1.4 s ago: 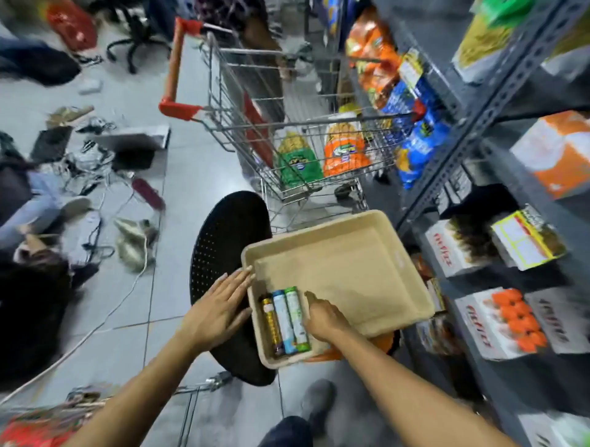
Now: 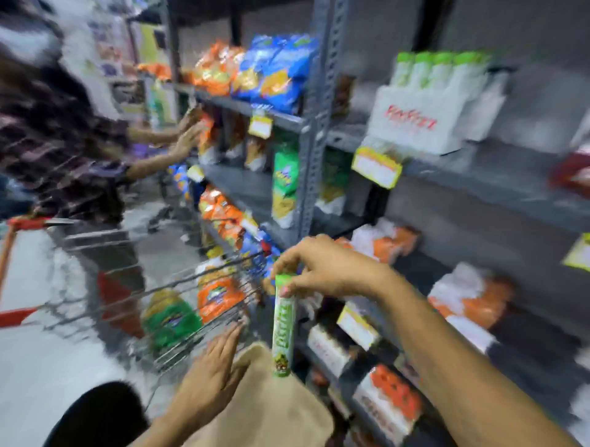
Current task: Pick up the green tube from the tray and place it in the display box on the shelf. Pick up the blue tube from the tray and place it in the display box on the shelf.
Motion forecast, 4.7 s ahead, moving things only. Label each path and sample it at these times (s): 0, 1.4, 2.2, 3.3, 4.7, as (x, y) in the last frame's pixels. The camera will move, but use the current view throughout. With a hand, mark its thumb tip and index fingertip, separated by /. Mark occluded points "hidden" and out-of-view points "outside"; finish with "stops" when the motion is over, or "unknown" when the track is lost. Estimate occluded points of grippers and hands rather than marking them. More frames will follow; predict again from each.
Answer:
green fitfizz tube: (283, 324) hidden outside outside outside
left hand: (250, 360)/(244, 322) outside (588, 177)/(544, 189) (528, 185)/(516, 149) outside

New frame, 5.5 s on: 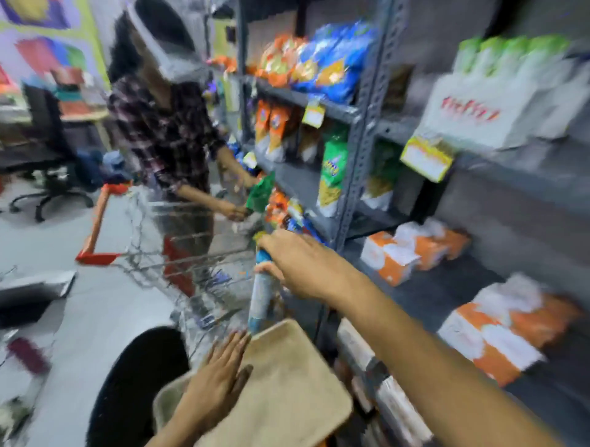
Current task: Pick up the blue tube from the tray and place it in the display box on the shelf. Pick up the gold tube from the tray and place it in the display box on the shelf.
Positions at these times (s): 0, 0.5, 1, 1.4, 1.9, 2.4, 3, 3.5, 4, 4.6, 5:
blue fitfizz tube: (261, 290) outside hidden hidden hidden hidden hidden hidden hidden hidden hidden
left hand: (253, 361)/(249, 336) outside unknown

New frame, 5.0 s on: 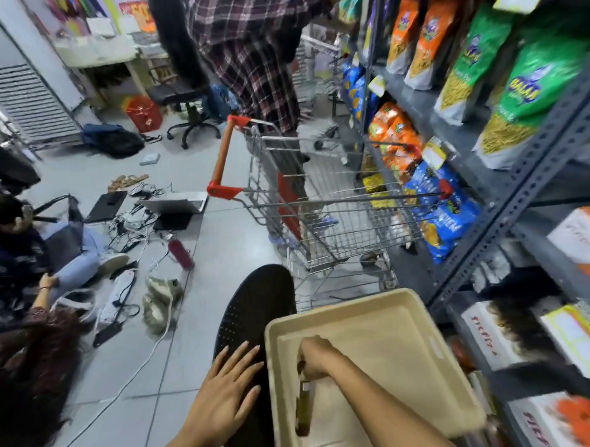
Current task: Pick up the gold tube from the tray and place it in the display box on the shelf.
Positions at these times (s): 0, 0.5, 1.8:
left hand: (262, 385)/(266, 362) (491, 382)/(466, 347) unknown
right hand: (306, 378)/(306, 369) outside unknown

